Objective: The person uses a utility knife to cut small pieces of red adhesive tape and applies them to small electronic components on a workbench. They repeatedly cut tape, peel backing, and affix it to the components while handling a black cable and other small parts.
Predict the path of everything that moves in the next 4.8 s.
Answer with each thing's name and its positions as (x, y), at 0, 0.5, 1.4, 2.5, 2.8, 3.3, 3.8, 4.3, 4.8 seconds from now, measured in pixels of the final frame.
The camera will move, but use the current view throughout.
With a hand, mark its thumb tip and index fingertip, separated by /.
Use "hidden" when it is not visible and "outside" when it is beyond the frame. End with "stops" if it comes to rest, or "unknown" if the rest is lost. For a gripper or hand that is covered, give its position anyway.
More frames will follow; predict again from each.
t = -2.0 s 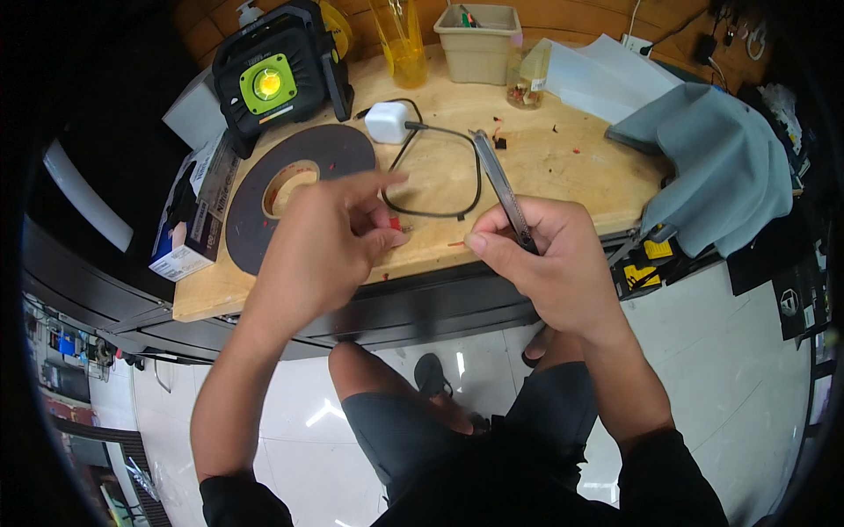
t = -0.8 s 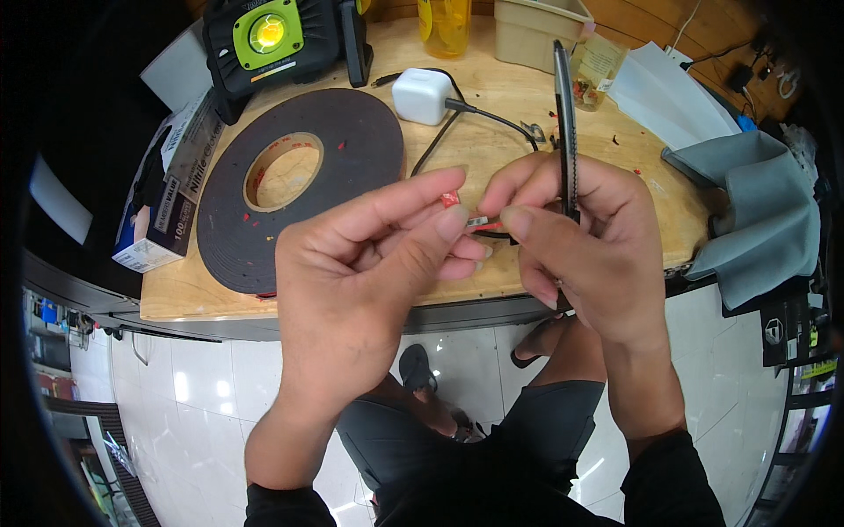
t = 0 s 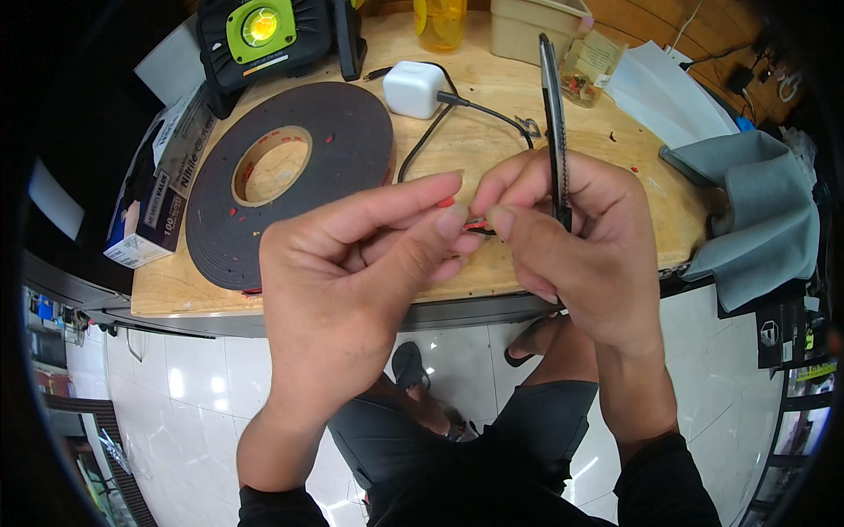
utility knife: (557, 148) (557, 149) (555, 148) (557, 154) (547, 152) (539, 141) (522, 139) (560, 129) (545, 258)
thin straight metal piece: (473, 221) (474, 223) (475, 226) (478, 231) (468, 223) (461, 210) (454, 215) (421, 252) (446, 285)
small red tape square: (446, 202) (446, 202) (448, 205) (449, 213) (429, 208) (429, 189) (429, 232) (429, 267) (429, 295)
left hand: (448, 214)/(448, 176) (449, 217)/(450, 176) (455, 220)/(453, 178) (459, 236)/(449, 184) (439, 224)/(433, 177) (435, 204)/(433, 165) (437, 199)/(442, 176) (402, 243)/(406, 218) (434, 302)/(434, 279)
right hand: (502, 214)/(501, 218) (500, 216)/(504, 220) (500, 217)/(504, 221) (496, 221)/(500, 223) (497, 208)/(496, 212) (478, 204)/(473, 211) (472, 194)/(472, 212) (538, 175)/(496, 153) (577, 291)/(569, 267)

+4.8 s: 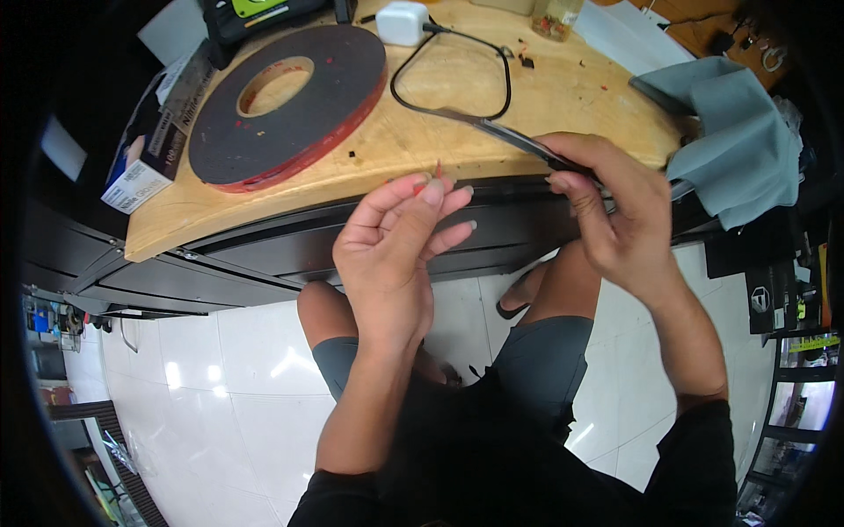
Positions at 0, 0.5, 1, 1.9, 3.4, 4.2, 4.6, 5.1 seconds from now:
utility knife: (525, 142) (521, 166) (510, 170) (490, 175) (468, 85) (501, 82) (529, 174) (544, 193)
thin straight metal piece: (435, 177) (434, 179) (436, 175) (432, 181) (431, 182) (433, 205) (416, 204) (444, 202)
small red tape square: (419, 187) (413, 192) (415, 193) (413, 196) (413, 197) (412, 206) (412, 211) (437, 213)
left hand: (424, 190)/(424, 175) (418, 191)/(420, 177) (415, 191)/(423, 180) (412, 194)/(425, 184) (421, 202)/(421, 187) (420, 226)/(425, 204) (399, 227)/(408, 205) (433, 236)/(430, 206)
right hand: (559, 174)/(547, 145) (562, 177)/(535, 147) (554, 177)/(527, 148) (549, 195)/(525, 150) (486, 118)/(467, 114) (476, 133)/(481, 146) (482, 202)/(468, 197) (466, 210)/(456, 196)

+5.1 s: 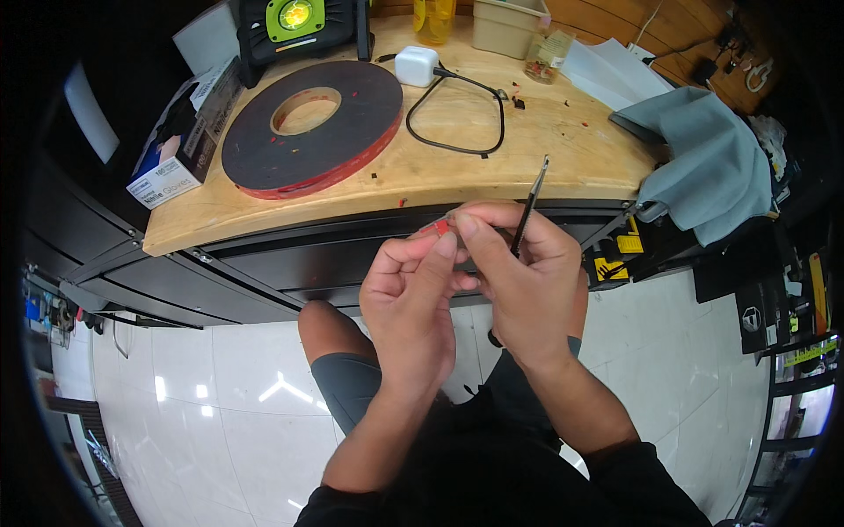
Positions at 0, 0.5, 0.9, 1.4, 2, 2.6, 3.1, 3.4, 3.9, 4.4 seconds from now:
utility knife: (529, 211) (529, 205) (519, 219) (491, 256) (513, 292) (544, 270) (533, 255) (529, 258) (533, 264) (534, 267)
thin straight metal piece: (448, 219) (431, 216) (405, 219) (403, 223) (411, 231) (418, 228) (421, 234) (428, 234) stops
left hand: (439, 246)/(436, 223) (430, 241)/(412, 205) (434, 243)/(427, 218) (428, 239)/(419, 225) (435, 249)/(432, 235) (437, 249)/(438, 226) (429, 255)/(411, 219) (431, 255)/(417, 222) (433, 256)/(421, 224) (434, 259)/(423, 228)
right hand: (466, 224)/(459, 214) (471, 220)/(458, 212) (463, 239)/(450, 228) (450, 250)/(451, 229) (454, 268)/(459, 241) (474, 254)/(477, 239) (453, 249)/(457, 237) (461, 247)/(459, 232) (460, 245)/(457, 231) (446, 251)/(458, 233)

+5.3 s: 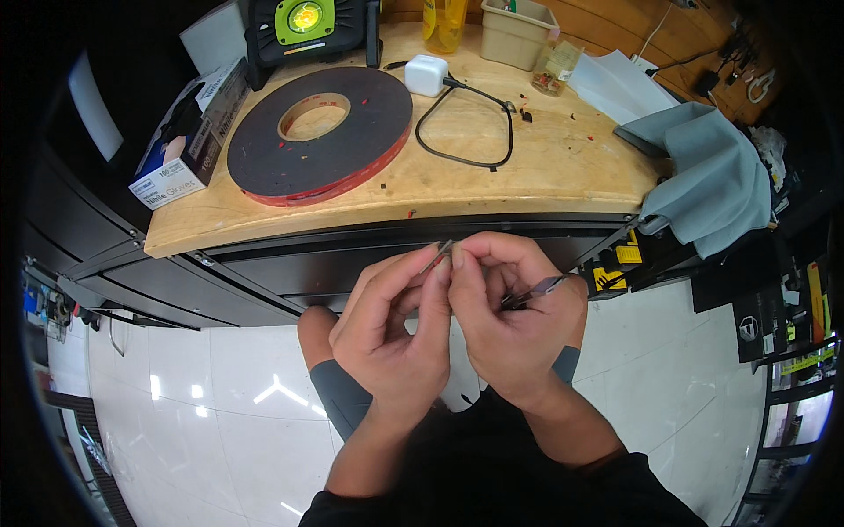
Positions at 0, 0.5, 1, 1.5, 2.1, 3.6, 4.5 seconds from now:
utility knife: (530, 294) (532, 290) (525, 296) (528, 295) (532, 291) (552, 331) (574, 339)
thin straight metal piece: (439, 254) (448, 252) (447, 253) (448, 255) (450, 256) (472, 292) (480, 298)
left hand: (440, 273)/(429, 245) (447, 273)/(437, 244) (445, 271)/(438, 245) (448, 274)/(440, 248) (447, 283)/(438, 258) (474, 307)/(472, 285) (484, 313)/(480, 291)
right hand: (450, 264)/(464, 250) (455, 261)/(467, 250) (454, 263)/(467, 248) (455, 264)/(468, 250) (452, 270)/(468, 258) (501, 293)/(495, 285) (506, 303)/(498, 288)

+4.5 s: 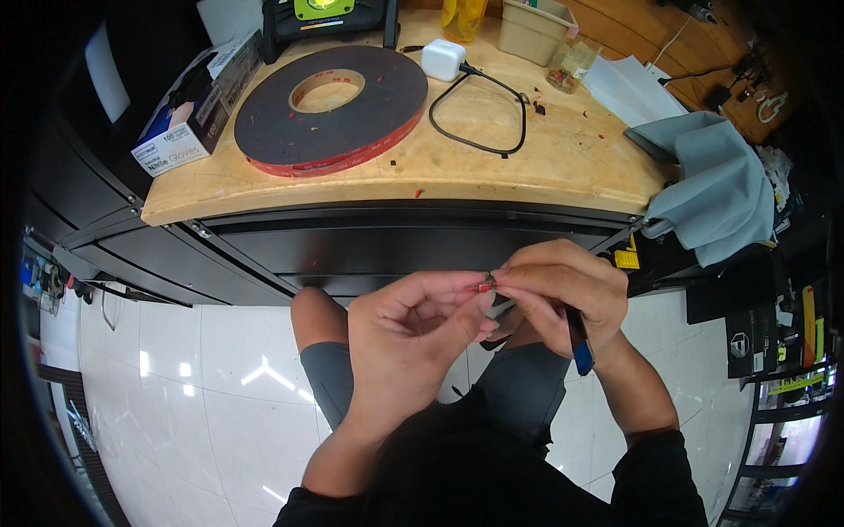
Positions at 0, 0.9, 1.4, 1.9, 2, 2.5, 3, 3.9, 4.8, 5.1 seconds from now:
utility knife: (576, 332) (569, 338) (583, 299) (558, 267) (565, 263) (563, 234) (678, 155) (691, 170) (685, 163) (683, 162)
thin straight metal piece: (484, 283) (486, 287) (483, 290) (471, 279) (462, 278) (470, 254) (570, 3) hidden hidden hidden
small red tape square: (483, 287) (484, 291) (480, 292) (469, 282) (461, 281) (464, 257) hidden hidden hidden hidden
left hand: (487, 299)/(484, 276) (488, 304)/(489, 279) (481, 304)/(481, 280) (470, 299)/(470, 273) (464, 296)/(465, 270) (475, 268)/(469, 248) (578, 1)/outside (552, 33)/(560, 30) (526, 82)/(579, 84) (567, 81)/(600, 70)
right hand: (509, 291)/(503, 274) (507, 292)/(504, 276) (514, 285)/(506, 269) (494, 273)/(485, 278) (494, 268)/(484, 273) (495, 250)/(482, 253) (653, 121)/(636, 116) (652, 134)/(639, 126) (649, 132)/(635, 125) (643, 129)/(630, 121)

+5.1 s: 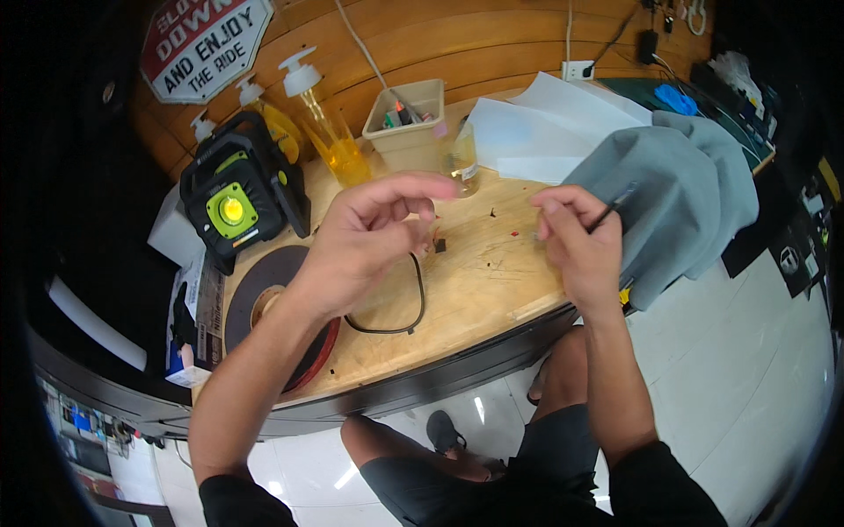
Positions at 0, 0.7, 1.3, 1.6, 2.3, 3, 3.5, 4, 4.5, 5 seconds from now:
utility knife: (607, 212) (533, 353) (518, 180) (511, 195) (493, 331) (469, 369) (488, 381) (474, 388) (490, 362) (504, 392)
small curved chrome piece: (420, 240) (420, 240) (420, 236) (420, 234) (390, 354) (409, 389) (409, 407) (401, 400) (416, 405) (414, 411)
left hand: (423, 239)/(451, 198) (413, 338)/(436, 287) (424, 246)/(413, 230) (411, 228)/(405, 221) (376, 348)/(382, 341) (400, 389)/(411, 387) (399, 407)/(412, 408) (401, 404)/(412, 411) (404, 404)/(425, 413) (408, 417)/(425, 421)
right hand: (546, 204)/(530, 203) (485, 314)/(491, 320) (521, 196)/(520, 172) (516, 206)/(511, 192) (440, 344)/(435, 337) (419, 378)/(416, 382) (419, 399)/(417, 403) (409, 394)/(410, 396) (436, 371)/(421, 385) (429, 406)/(423, 406)

